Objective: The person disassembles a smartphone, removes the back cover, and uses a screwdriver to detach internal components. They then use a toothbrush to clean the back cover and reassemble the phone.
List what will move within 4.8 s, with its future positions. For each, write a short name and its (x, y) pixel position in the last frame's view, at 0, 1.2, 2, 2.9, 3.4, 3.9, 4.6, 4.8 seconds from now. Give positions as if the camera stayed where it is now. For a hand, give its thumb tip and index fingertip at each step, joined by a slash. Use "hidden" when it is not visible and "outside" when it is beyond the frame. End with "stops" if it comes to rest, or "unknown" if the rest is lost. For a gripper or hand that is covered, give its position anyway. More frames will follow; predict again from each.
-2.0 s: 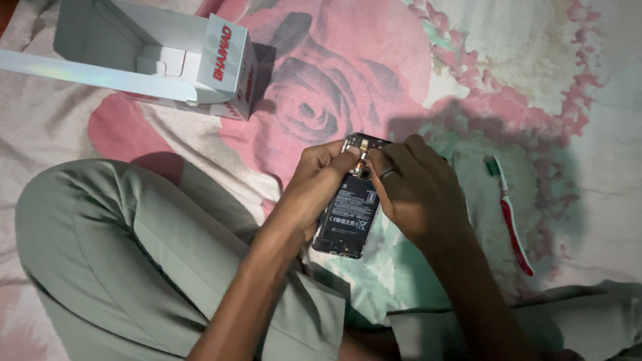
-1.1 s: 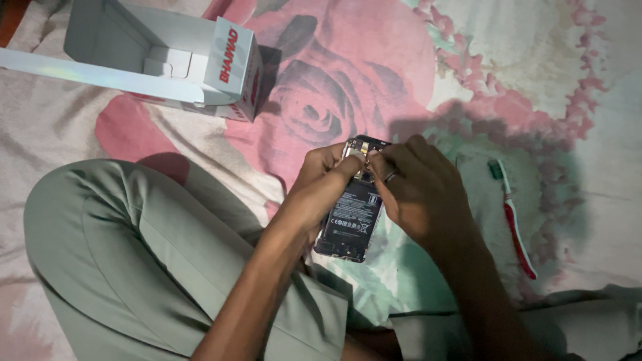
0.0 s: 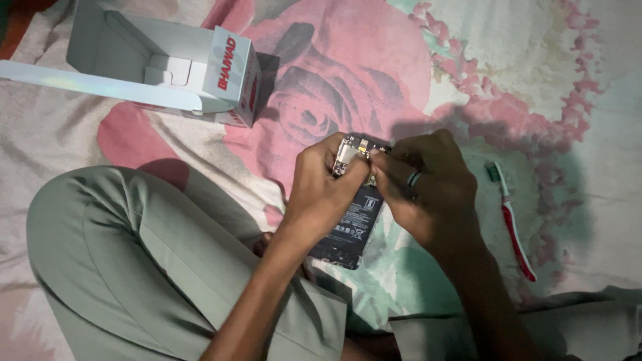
opened smartphone with exposed battery: (352, 203) (364, 200) (358, 205) (343, 198) (382, 204) (379, 178) (389, 170) (397, 182)
left hand: (363, 157)/(364, 161) (377, 158)/(385, 170) (367, 147)/(372, 157) (329, 148)/(343, 145) (353, 151)/(371, 148) (324, 147)/(344, 137) (330, 152)/(357, 143) (338, 163)/(371, 156)
right hand: (377, 172)/(375, 155) (402, 171)/(402, 158) (402, 167)/(396, 153) (500, 163)/(505, 153) (390, 232)/(399, 176) (400, 227)/(409, 181) (419, 205)/(457, 147) (403, 224)/(462, 156)

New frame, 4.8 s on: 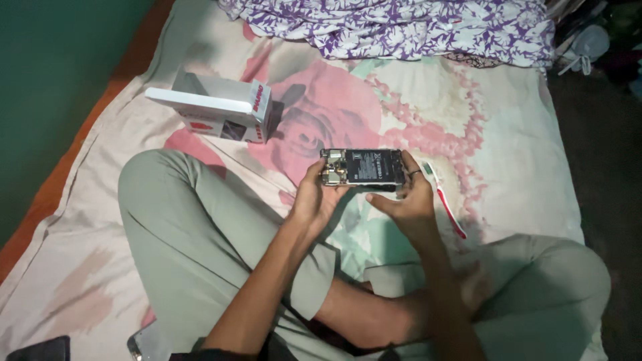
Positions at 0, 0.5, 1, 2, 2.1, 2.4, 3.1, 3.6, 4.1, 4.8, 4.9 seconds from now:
opened smartphone with exposed battery: (362, 167) (368, 172) (375, 174) (410, 179) (407, 175) (408, 169) (376, 164) (379, 164) (379, 154) stops
left hand: (324, 155)/(344, 150) (348, 193)/(339, 145) (365, 204)/(336, 145) (410, 214)/(367, 143) (413, 210)/(366, 145) (411, 216)/(365, 158) (369, 202)/(344, 158) (373, 191)/(370, 157) (377, 183)/(373, 156) (380, 194)/(373, 161) (380, 195)/(374, 164)
right hand: (370, 196)/(402, 152) (369, 199)/(415, 147) (377, 201)/(427, 145) (412, 212)/(478, 154) (416, 211)/(479, 156) (421, 203)/(431, 155) (383, 195)/(400, 149) (392, 189)/(397, 155) (389, 186)/(391, 155) (382, 187)/(383, 164) (382, 186)/(384, 164)

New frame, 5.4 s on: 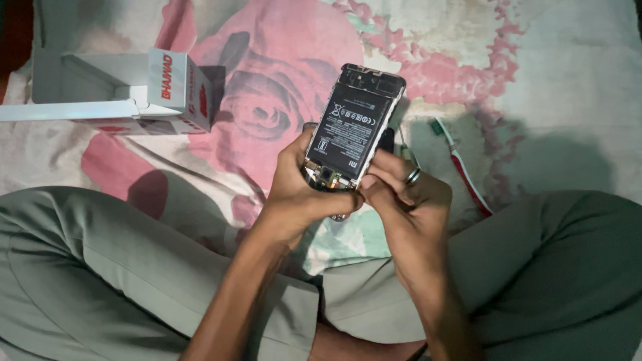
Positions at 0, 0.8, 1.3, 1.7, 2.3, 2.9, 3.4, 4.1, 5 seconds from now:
opened smartphone with exposed battery: (353, 140) (353, 140) (353, 137) (352, 140) (365, 135) (348, 131) (344, 123) (343, 122) (337, 133)
left hand: (360, 199)/(348, 146) (363, 197)/(349, 147) (364, 189)/(350, 145) (364, 191)/(352, 150) (379, 197)/(363, 140) (367, 181)/(353, 133) (364, 174)/(345, 123) (365, 167)/(347, 125) (358, 172)/(341, 125)
right hand: (367, 179)/(363, 148) (370, 178)/(364, 149) (373, 177)/(366, 157) (373, 180)/(368, 159) (396, 178)/(386, 153) (394, 185)/(379, 158) (367, 196)/(373, 149) (372, 194)/(376, 150) (368, 194)/(365, 157)

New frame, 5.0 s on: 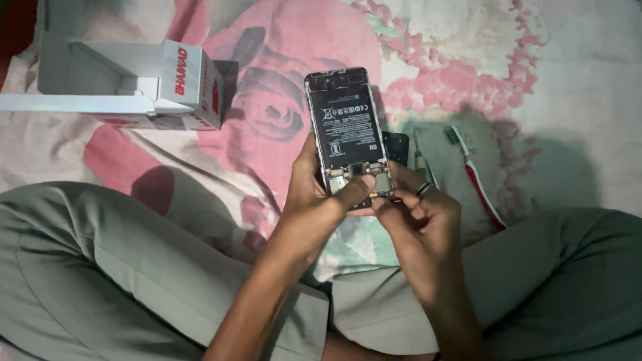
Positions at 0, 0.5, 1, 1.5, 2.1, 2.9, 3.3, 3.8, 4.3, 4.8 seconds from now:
opened smartphone with exposed battery: (349, 138) (348, 135) (344, 126) (364, 160) (390, 243) (370, 200) (356, 175) (351, 174) (349, 171) (351, 166)
left hand: (369, 181)/(354, 130) (373, 178)/(358, 137) (384, 171)/(358, 130) (315, 130)/(325, 110) (406, 201)/(395, 212) (357, 155)/(360, 167) (332, 137)/(339, 152) (323, 133)/(331, 148) (294, 126)/(310, 153) (297, 128)/(333, 132)
right hand: (377, 203)/(376, 164) (380, 198)/(385, 159) (391, 188)/(376, 188) (428, 189)/(423, 193) (433, 187)/(426, 192) (438, 179)/(428, 153) (441, 160)/(442, 132) (453, 163)/(459, 131) (437, 171)/(449, 133) (408, 187)/(424, 145)

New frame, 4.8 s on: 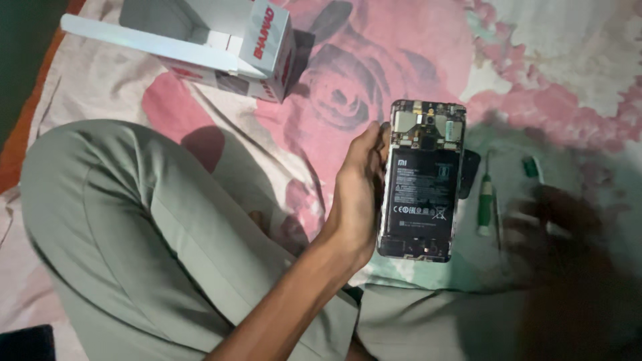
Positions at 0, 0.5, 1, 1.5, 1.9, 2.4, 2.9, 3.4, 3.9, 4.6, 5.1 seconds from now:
opened smartphone with exposed battery: (422, 180) (482, 191) (450, 175) (431, 162) (441, 171) (440, 171) (438, 168) (445, 174) (438, 169) (443, 174) (443, 176)
left hand: (372, 125)/(412, 138) (440, 180)/(444, 147) (459, 217)/(446, 159) (453, 198)/(433, 147) (443, 222)/(442, 153) (430, 239)/(440, 152) (441, 232)/(434, 161) (453, 238)/(436, 165) (456, 235)/(435, 161) (452, 238)/(437, 166) (455, 240)/(441, 165)
right hand: (478, 218)/(506, 175) (549, 214)/(584, 167) (528, 186)/(519, 149) (464, 211)/(454, 202) (470, 221)/(460, 218) (471, 225)/(462, 218) (469, 221)/(463, 216) (474, 231)/(467, 222) (468, 226)/(463, 217) (469, 228)/(460, 225) (473, 227)/(461, 227)

